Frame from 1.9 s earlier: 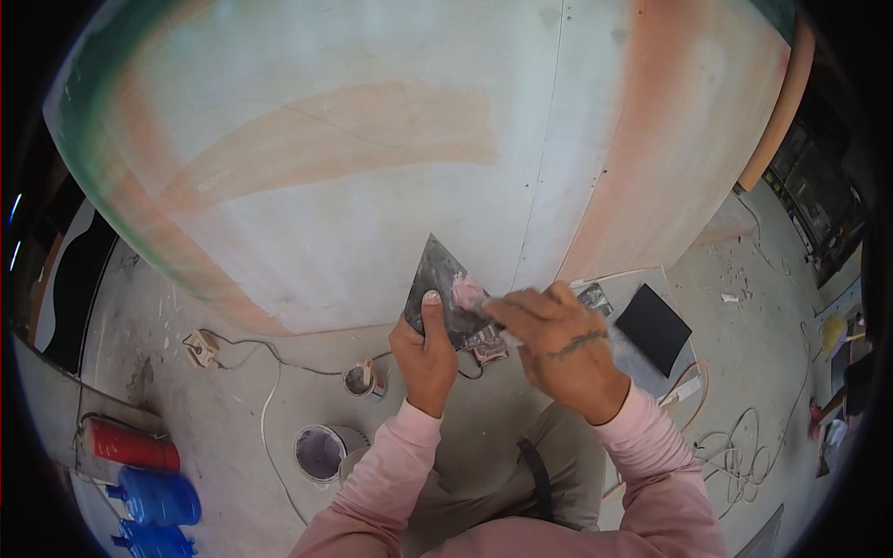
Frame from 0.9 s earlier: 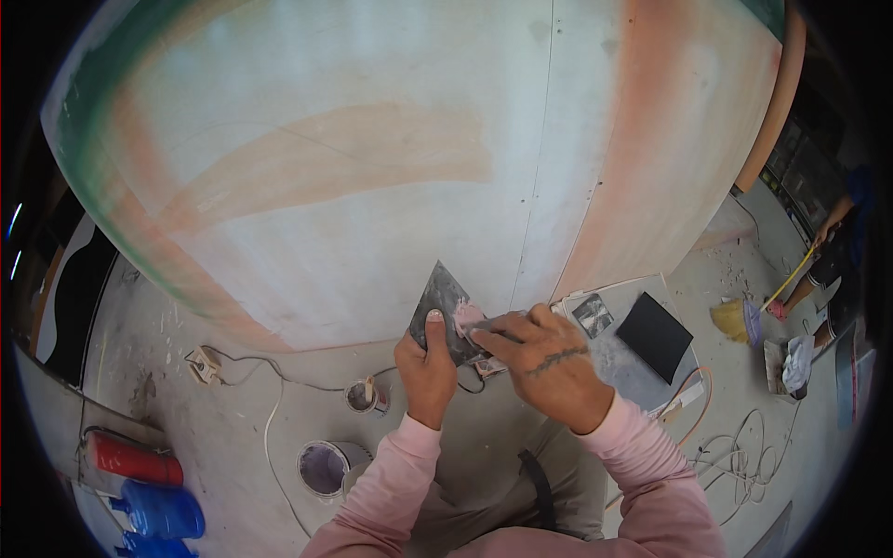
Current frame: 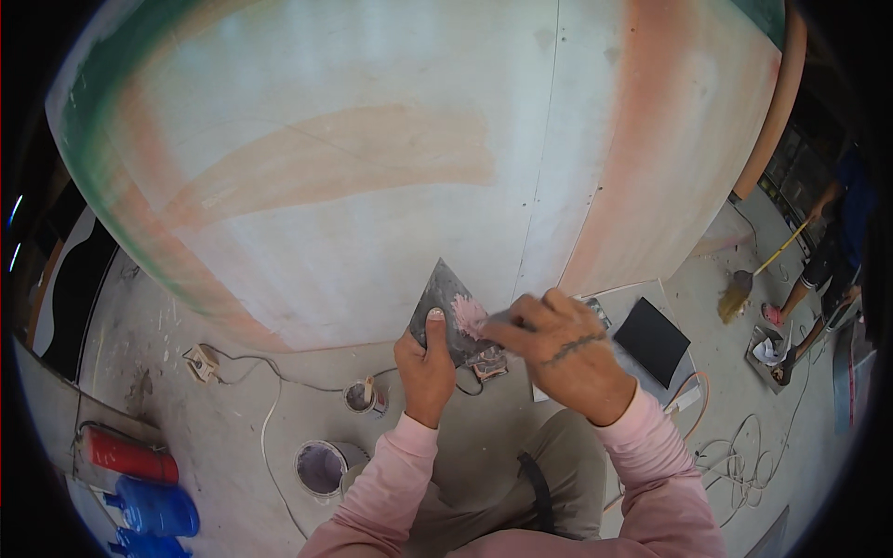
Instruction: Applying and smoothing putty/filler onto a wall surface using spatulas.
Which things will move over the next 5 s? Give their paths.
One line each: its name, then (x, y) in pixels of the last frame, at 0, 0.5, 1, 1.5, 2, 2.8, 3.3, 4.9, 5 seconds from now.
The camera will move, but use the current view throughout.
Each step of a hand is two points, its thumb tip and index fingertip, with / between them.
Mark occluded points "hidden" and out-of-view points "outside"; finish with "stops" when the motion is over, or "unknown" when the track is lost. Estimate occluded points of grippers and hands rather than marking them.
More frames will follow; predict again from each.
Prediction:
wide gray metal scraper plate: (448, 314) (445, 313) (444, 314) (436, 317) (438, 313) (458, 328) (435, 306) (414, 306) (432, 310)
small dark putty knife with pale handle: (508, 322) (503, 329) (506, 306) (525, 362) (538, 347) (572, 276) (496, 315) (556, 335) (531, 343)
left hand: (436, 312)/(449, 322) (430, 311)/(446, 327) (415, 308)/(436, 295) (402, 314)/(424, 302) (405, 324)/(430, 309) (434, 337)/(451, 336) (395, 307)/(428, 289) (393, 310)/(416, 314) (406, 313)/(426, 317)
right hand: (533, 337)/(497, 319) (537, 345)/(496, 318) (513, 337)/(507, 288) (530, 367)/(515, 330) (545, 355)/(533, 339) (574, 297)/(567, 268) (496, 337)/(472, 293) (550, 351)/(546, 336) (545, 339)/(531, 327)

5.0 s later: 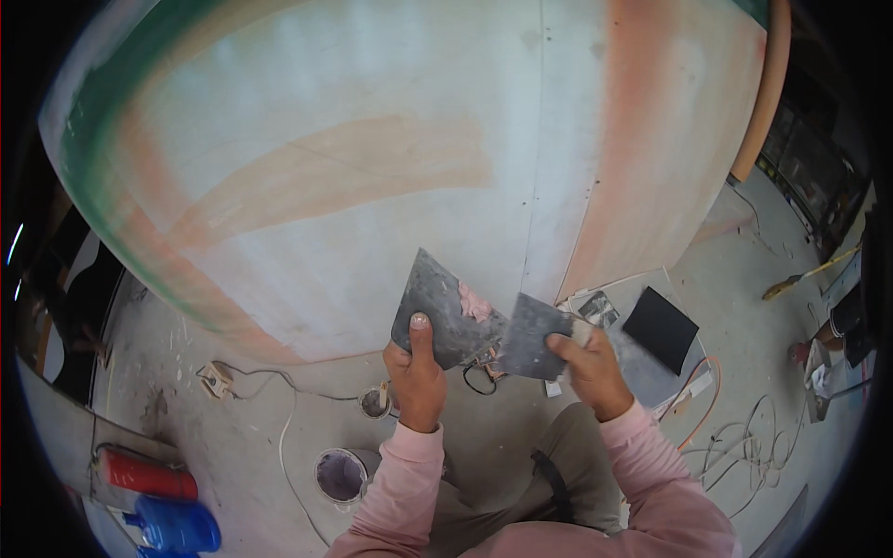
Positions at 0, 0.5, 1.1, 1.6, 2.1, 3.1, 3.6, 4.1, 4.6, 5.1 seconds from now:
wide gray metal scraper plate: (442, 312) (491, 339) (456, 322) (443, 309) (424, 309) (409, 307) (408, 307) (412, 313) (413, 312) (419, 323)
small dark putty knife with pale handle: (540, 339) (549, 289) (517, 376) (507, 330) (481, 331) (462, 321) (461, 315) (468, 320) (496, 315) (483, 322)
left hand: (417, 317)/(436, 320) (479, 342)/(475, 364) (423, 321)/(444, 317) (429, 317)/(448, 327) (414, 316)/(431, 316) (398, 313)/(416, 312) (398, 313)/(419, 313) (399, 318)/(419, 319) (375, 313)/(397, 300) (379, 322)/(402, 304)
right hand: (554, 334)/(540, 323) (557, 301)/(546, 282) (528, 379)/(512, 350) (520, 356)/(499, 311) (496, 350)/(475, 311) (485, 340)/(453, 308) (488, 340)/(455, 306) (494, 340)/(459, 307) (497, 328)/(475, 294) (503, 349)/(476, 315)

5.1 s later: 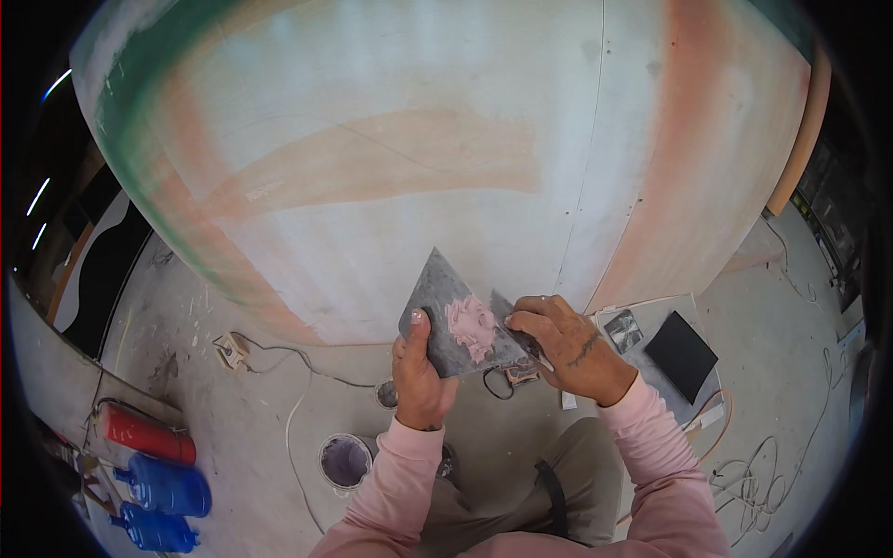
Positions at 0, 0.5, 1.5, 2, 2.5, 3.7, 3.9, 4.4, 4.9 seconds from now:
wide gray metal scraper plate: (453, 319) (472, 324) (467, 320) (507, 341) (494, 326) (484, 321) (431, 306) (424, 294) (437, 273)
small dark putty knife with pale handle: (518, 326) (550, 321) (547, 354) (579, 289) (544, 341) (522, 396) (535, 376) (566, 317) (569, 221)
left hand: (414, 314)/(439, 299) (430, 315)/(459, 304) (452, 323)/(465, 343) (495, 338)/(494, 361) (471, 319)/(496, 312) (470, 318)/(472, 333) (415, 301)/(424, 313) (414, 305)/(383, 284) (417, 268)/(431, 281)
right hand: (532, 356)/(512, 318) (560, 337)/(547, 306) (557, 356)/(548, 343) (585, 308)/(581, 287) (551, 367)/(546, 332) (540, 402)/(516, 378) (532, 390)/(526, 372) (567, 322)/(569, 311) (556, 238)/(584, 214)

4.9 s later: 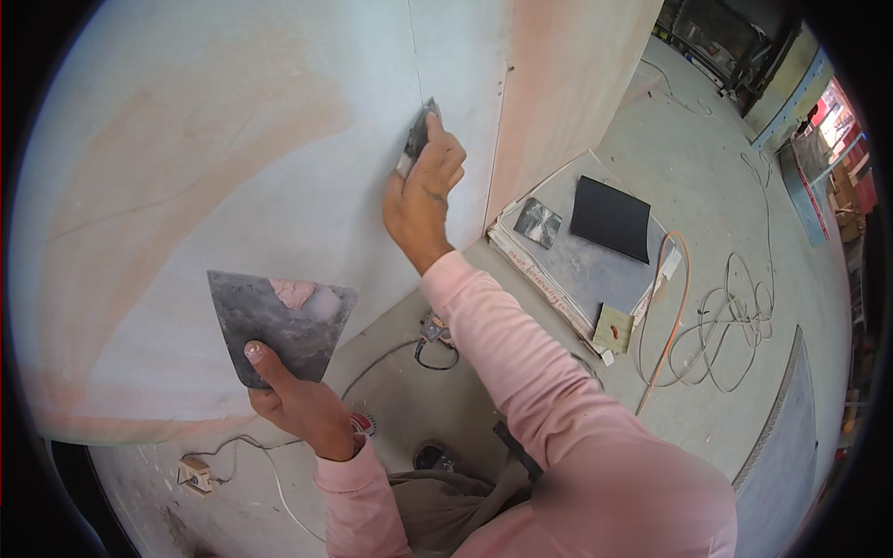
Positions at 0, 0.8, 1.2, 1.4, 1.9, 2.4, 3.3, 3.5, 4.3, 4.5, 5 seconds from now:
wide gray metal scraper plate: (278, 326) (288, 304) (279, 304) (278, 303) (270, 306) (266, 302) (264, 292) stops
small dark putty knife with pale handle: (416, 141) (421, 162) (417, 189) (428, 171) (449, 13) hidden hidden hidden hidden hidden hidden
left hand: (246, 349)/(280, 336) (256, 324)/(285, 305) (242, 327)/(280, 304) (244, 326)/(280, 305) (241, 334)/(266, 301) (234, 333)/(270, 309) (243, 309)/(270, 292) (243, 304)/(270, 285) (246, 306)/(273, 292) stops
right hand: (408, 171)/(433, 121) (402, 193)/(414, 138) (409, 214)/(414, 158) (422, 165)/(425, 154) (448, 23)/outside unknown

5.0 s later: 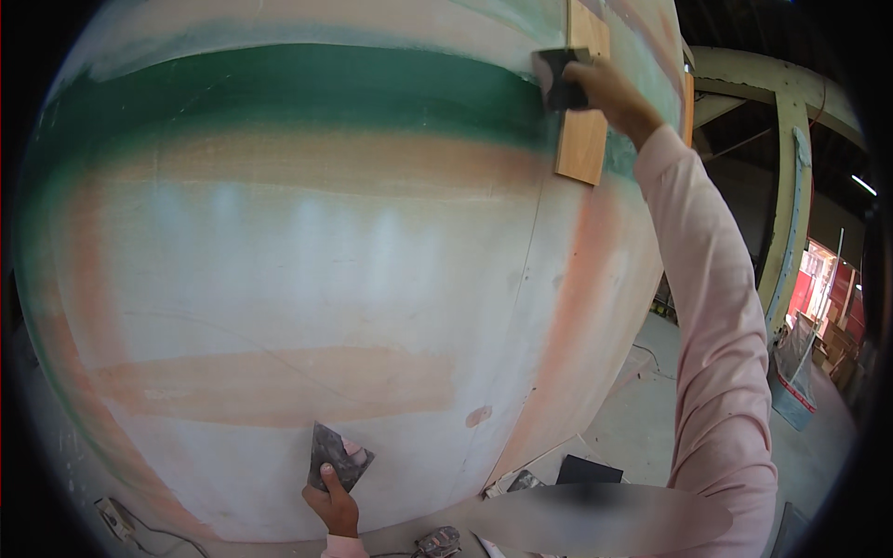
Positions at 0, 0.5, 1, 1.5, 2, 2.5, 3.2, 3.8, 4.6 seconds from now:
wide gray metal scraper plate: (338, 459) (338, 461) (336, 461) (337, 461) (334, 463) (333, 464) (343, 469) (349, 473) (361, 471)
small dark putty knife with pale handle: (562, 78) (570, 119) (566, 73) (561, 52) (549, 113) (526, 204) (395, 477) (402, 485) (423, 481)
left hand: (325, 464)/(338, 468) (325, 466)/(338, 471) (321, 467)/(336, 471) (320, 467)/(335, 473) (318, 469)/(331, 469) (318, 471)/(331, 469) (313, 468)/(336, 449) (322, 470)/(344, 462) (359, 478)/(373, 490)
right hand: (568, 69)/(563, 80) (564, 106)/(562, 114) (572, 79)/(562, 57) (566, 59)/(555, 42) (561, 129)/(543, 107) (546, 219)/(529, 193) (402, 501)/(392, 463) (406, 498)/(380, 468) (435, 477)/(425, 472)

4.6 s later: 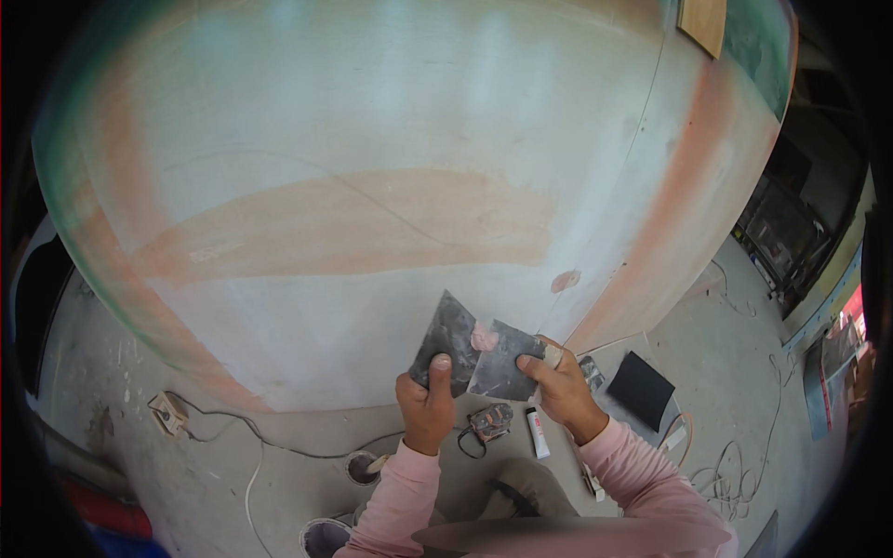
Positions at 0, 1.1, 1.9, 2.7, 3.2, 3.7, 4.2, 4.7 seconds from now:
wide gray metal scraper plate: (446, 345) (462, 348) (455, 350) (459, 352) (485, 355) (465, 358) (475, 361) (473, 362)
small dark putty knife with pale handle: (509, 361) (670, 36) (635, 148) (602, 226) (598, 308) (528, 373) (536, 388) (524, 383)
left hand: (444, 354)/(455, 367) (451, 351)/(448, 377) (445, 351)/(442, 380) (447, 349)/(446, 377) (465, 347)/(484, 351) (456, 363)/(464, 351) (438, 354)/(465, 351) (466, 371)/(474, 378)
right hand: (523, 358)/(513, 350) (682, 59)/(665, 24) (643, 176)/(633, 132) (602, 253)/(596, 216) (597, 322)/(591, 284) (533, 385)/(509, 355) (537, 388)/(516, 364) (534, 385)/(518, 369)

